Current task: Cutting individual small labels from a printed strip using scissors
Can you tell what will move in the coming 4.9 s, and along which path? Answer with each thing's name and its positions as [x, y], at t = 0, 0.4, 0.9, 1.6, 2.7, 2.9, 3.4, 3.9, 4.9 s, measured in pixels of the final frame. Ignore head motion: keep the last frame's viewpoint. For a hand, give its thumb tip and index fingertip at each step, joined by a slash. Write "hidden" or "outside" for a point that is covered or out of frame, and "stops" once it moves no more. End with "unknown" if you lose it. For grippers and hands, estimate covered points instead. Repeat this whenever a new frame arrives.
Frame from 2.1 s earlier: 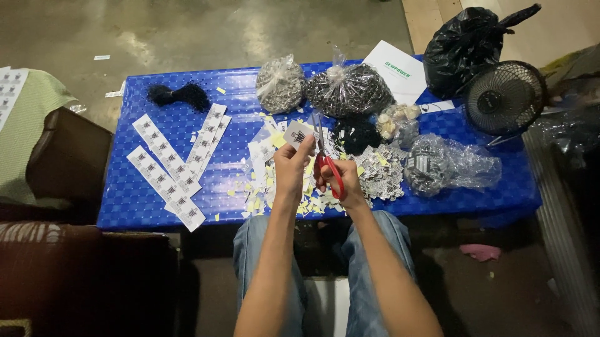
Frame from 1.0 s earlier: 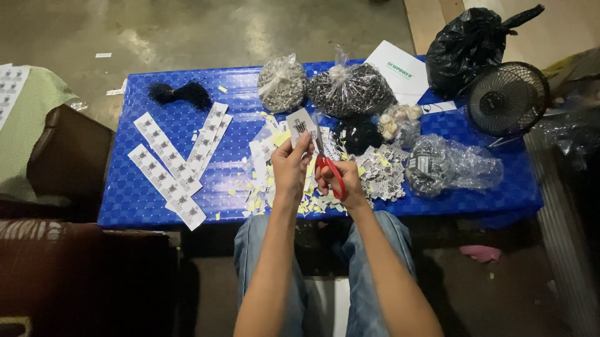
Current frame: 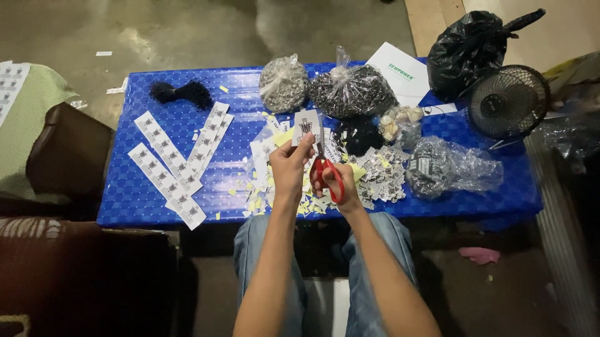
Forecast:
small printed label piece: [306, 126] [311, 127] [311, 126] [314, 126] [307, 126] [308, 127] [315, 129] [315, 129] [320, 133]
left hand: [313, 135]/[314, 144] [321, 137]/[321, 149] [311, 134]/[312, 149] [317, 137]/[316, 148] [302, 131]/[308, 149] [305, 129]/[309, 150] [310, 131]/[310, 157] [311, 132]/[311, 154] [314, 136]/[320, 151]
right hand: [321, 170]/[313, 180] [325, 166]/[308, 170] [330, 173]/[318, 185] [331, 166]/[315, 177] [321, 171]/[317, 185] [325, 172]/[321, 188] [331, 173]/[325, 188] [330, 168]/[317, 183] [326, 174]/[326, 188]

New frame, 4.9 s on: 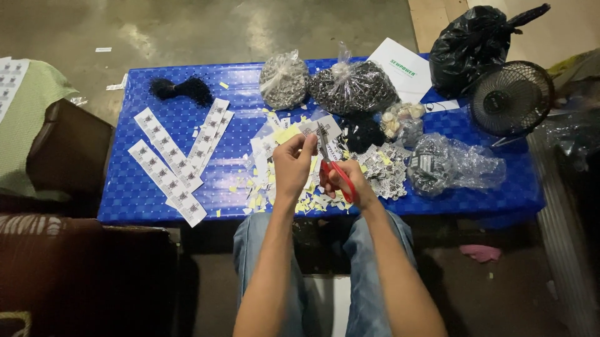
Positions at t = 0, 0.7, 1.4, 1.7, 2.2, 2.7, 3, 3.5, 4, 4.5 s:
right hand: [325, 172]/[325, 186] [321, 177]/[322, 186] [330, 173]/[323, 187] [328, 172]/[325, 186] [322, 173]/[327, 187] [319, 170]/[321, 187] [331, 166]/[310, 174] [322, 162]/[310, 180] stops

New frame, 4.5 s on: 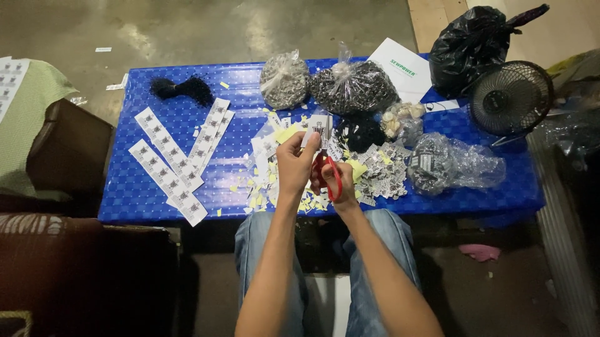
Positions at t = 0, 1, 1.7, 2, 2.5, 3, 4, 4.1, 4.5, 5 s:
red-handled scissors: [325, 156] [326, 158] [319, 156] [324, 159] [325, 159] [325, 157] [320, 154] [319, 153] [351, 142] [348, 140]
small printed label piece: [318, 129] [315, 132] [307, 132] [310, 135] [312, 135] [313, 135] [308, 130] [306, 130] [314, 133] [324, 142]
left hand: [315, 133]/[317, 139] [316, 135]/[318, 140] [308, 136]/[313, 145] [313, 136]/[318, 140] [314, 137]/[320, 139] [315, 137]/[319, 139] [311, 135]/[315, 141] [305, 134]/[311, 144] [314, 135]/[313, 130] [325, 141]/[315, 126]
right hand: [320, 161]/[312, 178] [322, 161]/[318, 180] [310, 165]/[312, 183] [318, 172]/[318, 184] [322, 166]/[316, 183] [324, 163]/[314, 181] [309, 158]/[315, 181] [310, 159]/[314, 182] [340, 142]/[334, 158] [328, 151]/[330, 156]

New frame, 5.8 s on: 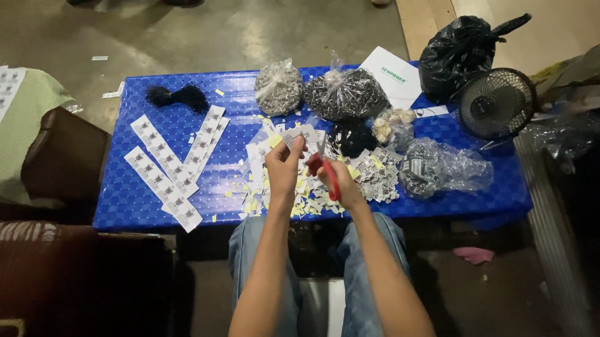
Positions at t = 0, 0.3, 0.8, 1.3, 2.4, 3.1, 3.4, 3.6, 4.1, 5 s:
small printed label piece: [295, 139] [300, 140] [304, 141] [307, 141] [306, 139] [300, 144] [299, 143] [300, 143] [302, 143] [314, 148]
left hand: [302, 137]/[306, 149] [309, 140]/[311, 150] [313, 140]/[315, 148] [308, 141]/[312, 154] [314, 139]/[318, 149] [308, 141]/[311, 152] [309, 140]/[311, 150] [309, 141]/[310, 150] [309, 144]/[308, 151] [316, 142]/[317, 145]
right hand: [315, 167]/[303, 171] [310, 172]/[309, 182] [314, 170]/[314, 182] [316, 171]/[323, 188] [315, 172]/[324, 191] [310, 173]/[319, 191] [312, 171]/[322, 189] [308, 172]/[316, 191] [315, 167]/[315, 191] [312, 160]/[308, 182]

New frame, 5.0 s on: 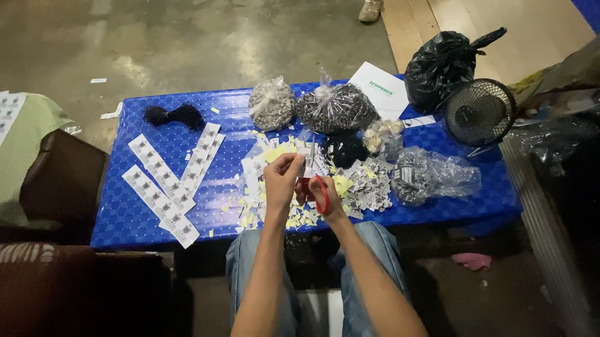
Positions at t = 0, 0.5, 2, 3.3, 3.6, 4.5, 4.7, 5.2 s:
small printed label piece: [304, 161] [305, 161] [299, 152] [298, 153] [293, 155] stops
right hand: [303, 172]/[300, 194] [305, 174]/[301, 194] [315, 183]/[321, 198] [316, 182]/[325, 200] [315, 180]/[321, 198] [305, 180]/[312, 202] [308, 180]/[314, 197] [308, 180]/[312, 196]

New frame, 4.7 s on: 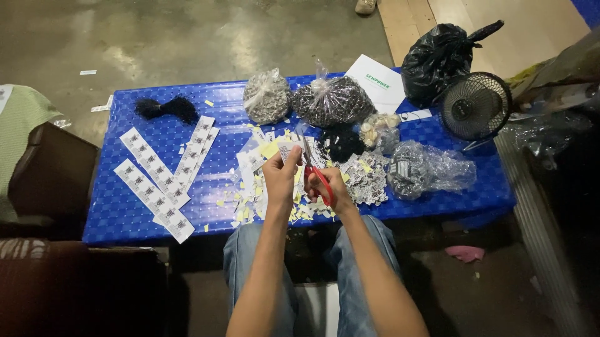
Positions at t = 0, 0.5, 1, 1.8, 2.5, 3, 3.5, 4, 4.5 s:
red-handled scissors: [309, 167] [309, 167] [313, 165] [317, 168] [317, 169] [322, 172] [320, 174] [321, 172] [316, 167]
small printed label piece: [289, 151] [287, 149] [292, 144] [294, 143] [298, 142] stops
right hand: [304, 174]/[309, 191] [303, 174]/[308, 190] [306, 170]/[309, 186] [317, 176]/[324, 193] [314, 176]/[317, 193] [321, 179]/[327, 197] [318, 179]/[326, 197] [319, 179]/[325, 198] [315, 171]/[311, 192]

